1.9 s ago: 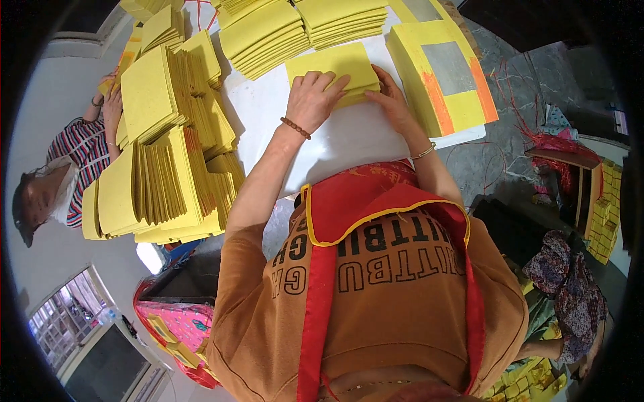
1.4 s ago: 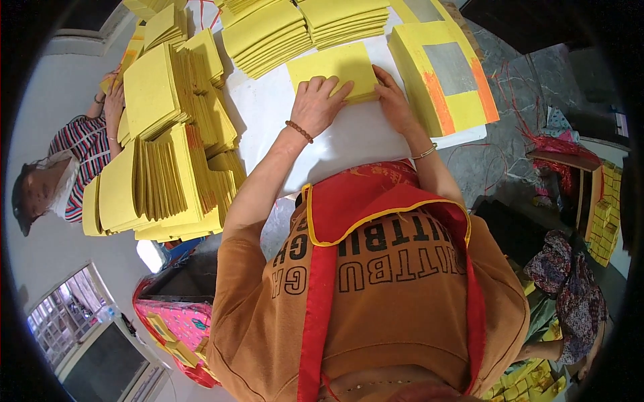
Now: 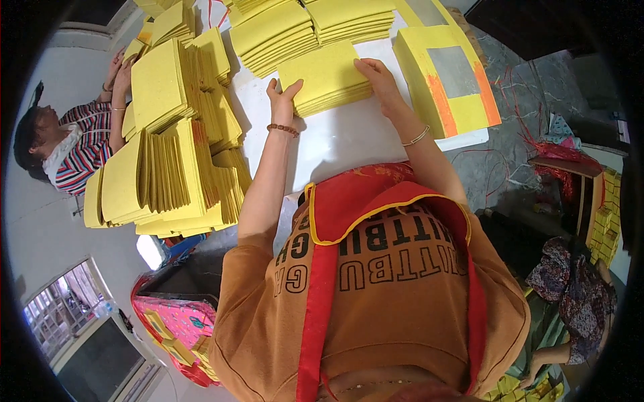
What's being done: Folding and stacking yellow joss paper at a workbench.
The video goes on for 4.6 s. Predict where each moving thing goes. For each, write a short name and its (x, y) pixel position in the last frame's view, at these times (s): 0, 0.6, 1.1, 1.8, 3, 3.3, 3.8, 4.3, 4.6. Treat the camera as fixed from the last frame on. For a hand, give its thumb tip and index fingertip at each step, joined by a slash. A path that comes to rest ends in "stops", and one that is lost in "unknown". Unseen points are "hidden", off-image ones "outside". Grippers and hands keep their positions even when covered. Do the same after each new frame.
stack of silver-foil joss paper sheets: (447, 80) (447, 80) (437, 82) (425, 81) (446, 80) stops
left hand: (300, 80)/(274, 81) (327, 107)/(323, 93) (387, 89)/(388, 90) (389, 88)/(399, 87) (453, 134)/(457, 109) (456, 122)/(454, 117) (448, 114)/(445, 112) (450, 124)/(446, 92) (418, 106)/(432, 89)
right hand: (355, 64)/(357, 62) (456, 69)/(445, 58) (493, 74)/(471, 65) (467, 70)/(447, 63) (471, 75)/(456, 88) (476, 72)/(458, 85) (474, 73)/(457, 82) (461, 96)/(453, 75) (463, 93)/(457, 78)

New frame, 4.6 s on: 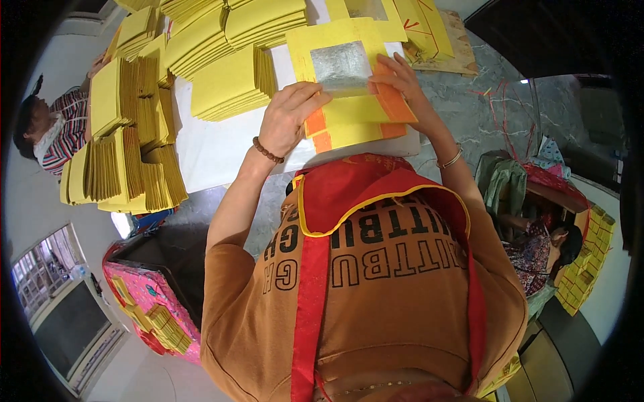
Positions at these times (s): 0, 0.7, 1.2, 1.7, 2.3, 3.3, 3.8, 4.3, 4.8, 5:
yellow joss paper sheet with foil: (347, 80) (347, 83) (345, 83) (342, 83) (341, 81) (338, 76) (226, 81) stops
left hand: (311, 114)/(328, 96) (316, 91)/(313, 91) (313, 90)/(309, 89) (315, 88)/(307, 86) (357, 107)/(360, 76) (337, 97)/(354, 70) (222, 100)/(231, 73) (226, 102)/(236, 77) (237, 110)/(237, 80) (245, 111)/(239, 79)
right hand: (381, 99)/(372, 81) (374, 100)/(377, 80) (380, 88)/(381, 68) (379, 86)/(381, 68) (376, 88)/(380, 70) (408, 87)/(404, 70) (395, 95)/(391, 82) stops

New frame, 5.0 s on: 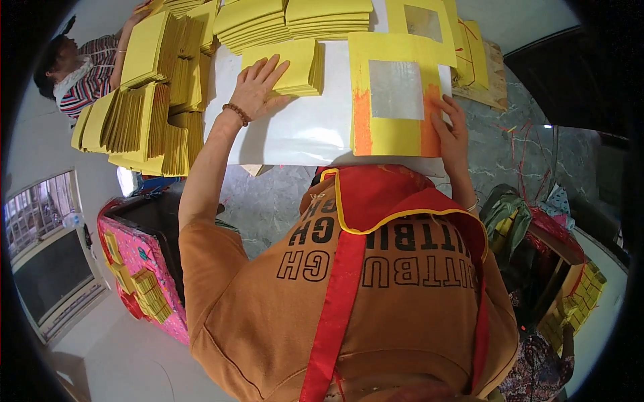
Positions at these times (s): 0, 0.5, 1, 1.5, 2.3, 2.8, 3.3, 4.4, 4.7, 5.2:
yellow joss paper sheet with foil: (279, 62) (266, 58) stops
yellow joss paper sheet with foil: (395, 92) (394, 93) (395, 92) (395, 89) (395, 89) (397, 108) (392, 100) stops
left hand: (285, 96)/(287, 63) (325, 103)/(331, 72) (387, 154)/(396, 139) (381, 131)/(381, 128) (374, 122)/(372, 119) (346, 121)/(370, 113) (356, 110)/(353, 111) (396, 159)/(413, 125) (393, 165)/(408, 124) (388, 133)/(405, 107)
right hand: (434, 114)/(434, 102) (428, 113)/(426, 104) (430, 109)/(425, 101) (430, 109)/(424, 99) (422, 122)/(422, 103) (429, 130)/(428, 117) (423, 118)/(430, 98) (422, 109)/(428, 92) (419, 122)/(427, 103) (432, 122)/(426, 111)

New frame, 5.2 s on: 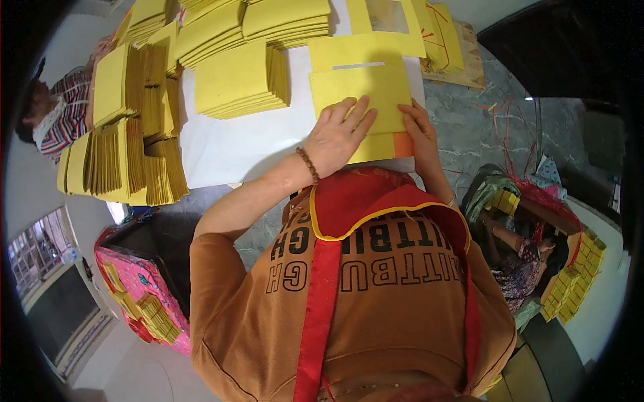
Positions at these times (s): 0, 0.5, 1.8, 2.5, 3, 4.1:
stack of folded yellow joss paper: (241, 81) (241, 81) (263, 80) stops
yellow joss paper sheet with foil: (360, 100) (318, 78) (237, 74) (235, 73) stops
left hand: (360, 137)/(374, 108) (305, 96)/(326, 68) (248, 100)/(250, 77) (246, 102)/(258, 87) (247, 102)/(257, 86) (243, 96)/(256, 87)
right hand: (405, 118)/(398, 107) (444, 104)/(444, 83) (301, 87)/(298, 79) (280, 98)/(290, 82) (279, 94)/(290, 83) (277, 115)/(278, 104)

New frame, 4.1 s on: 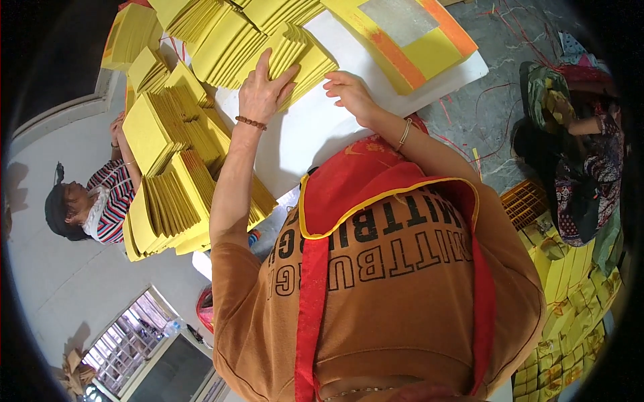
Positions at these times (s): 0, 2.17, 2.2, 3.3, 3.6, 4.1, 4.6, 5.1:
stack of folded yellow joss paper: (294, 65) (282, 69) (283, 67) (273, 47) (278, 68) (272, 41) (293, 29) outside
yellow joss paper sheet with foil: (266, 58) (274, 60) (274, 59) (318, 133) stops
left hand: (288, 82)/(296, 66) (292, 100)/(293, 62) (292, 99)/(293, 61) (319, 163)/(322, 142) (238, 115)/(251, 105) (211, 88)/(224, 60) (258, 53)/(248, 21) (256, 32)/(262, 23)
right hand: (330, 85)/(324, 77) (306, 52)/(304, 55) (308, 52)/(305, 55) (326, 28)/(309, 38) (319, 50)/(308, 57) (331, 32)/(320, 35) (335, 4)/(328, 3) outside

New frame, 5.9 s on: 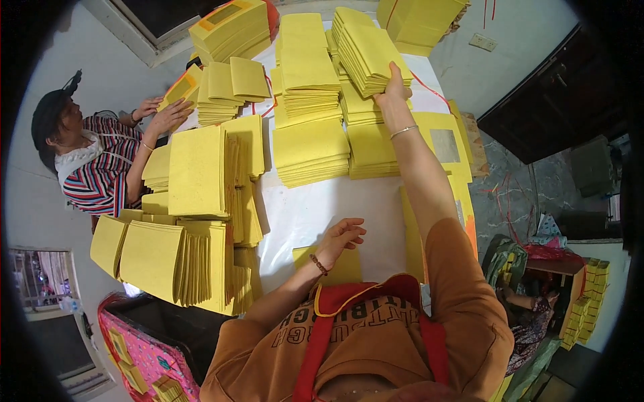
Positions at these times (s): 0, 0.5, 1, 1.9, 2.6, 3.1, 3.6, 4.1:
stack of folded yellow joss paper: (371, 58) (370, 69) (370, 70) (370, 75) hidden hidden hidden hidden
yellow joss paper sheet with foil: (330, 265) (330, 265) (330, 265) (330, 265) (329, 259) (350, 233) (359, 238) (359, 238)
yellow joss paper sheet with foil: (458, 209) (458, 209) (458, 209) (458, 209) (458, 209) (446, 226) (448, 229) (454, 227)
left hand: (357, 229)/(362, 222) (358, 233)/(363, 226) (361, 207)/(367, 194) (357, 225)/(362, 214) (330, 280)/(340, 268) (348, 253)/(359, 239) (399, 234)/(396, 222) (404, 223)/(405, 217)
right hand: (392, 61)/(403, 86) (391, 75)/(402, 99) (393, 79)/(404, 101) (430, 85)/(434, 100) (499, 154)/(492, 149) (472, 200)/(457, 197) (467, 211)/(452, 206) (470, 207)/(453, 200)

